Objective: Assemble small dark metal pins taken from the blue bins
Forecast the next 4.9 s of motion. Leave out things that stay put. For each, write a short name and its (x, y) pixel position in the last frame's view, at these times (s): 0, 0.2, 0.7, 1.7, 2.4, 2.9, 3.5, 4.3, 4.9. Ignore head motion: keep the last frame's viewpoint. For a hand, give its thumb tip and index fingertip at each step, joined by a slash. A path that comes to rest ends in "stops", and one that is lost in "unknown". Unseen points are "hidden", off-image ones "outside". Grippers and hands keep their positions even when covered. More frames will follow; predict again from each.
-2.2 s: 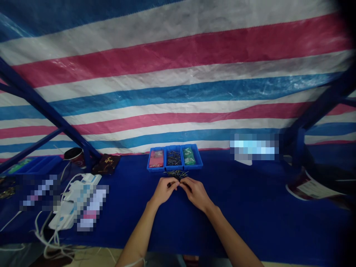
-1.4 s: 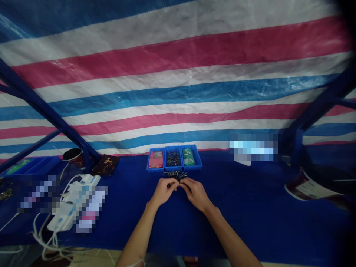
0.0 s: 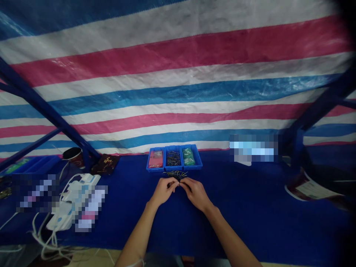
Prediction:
small dark metal pin: (179, 183) (180, 183) (180, 183) (180, 183) (179, 183) (179, 184) (181, 181) (183, 159) hidden
left hand: (179, 182)/(179, 188) (179, 182)/(179, 187) (179, 182)/(179, 188) (179, 182)/(179, 187) (180, 183)/(180, 187) (178, 183)/(178, 190) (180, 182)/(180, 188) (171, 174)/(172, 175) (174, 176)/(175, 179)
right hand: (182, 183)/(178, 184) (182, 183)/(179, 184) (182, 183)/(178, 184) (182, 183)/(179, 182) (182, 183)/(179, 185) (182, 184)/(180, 187) (183, 180)/(185, 189) (184, 161)/(182, 158) (187, 177)/(186, 179)

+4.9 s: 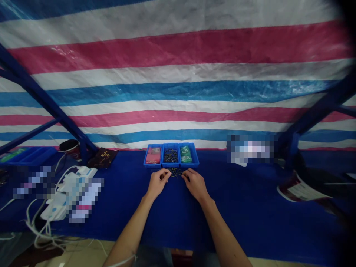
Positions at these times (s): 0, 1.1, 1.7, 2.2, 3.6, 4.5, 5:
small dark metal pin: hidden (175, 178) (174, 178) (175, 178) (183, 157) hidden hidden
left hand: (171, 173)/(172, 175) (175, 178)/(174, 184) (172, 175)/(169, 187) (174, 177)/(173, 185) (171, 172)/(171, 178) (170, 172)/(171, 175) (173, 175)/(174, 174)
right hand: (184, 174)/(183, 176) (177, 178)/(174, 180) (177, 178)/(175, 182) (178, 178)/(175, 180) (184, 160)/(181, 157) (179, 176)/(177, 176) (179, 176)/(177, 178)

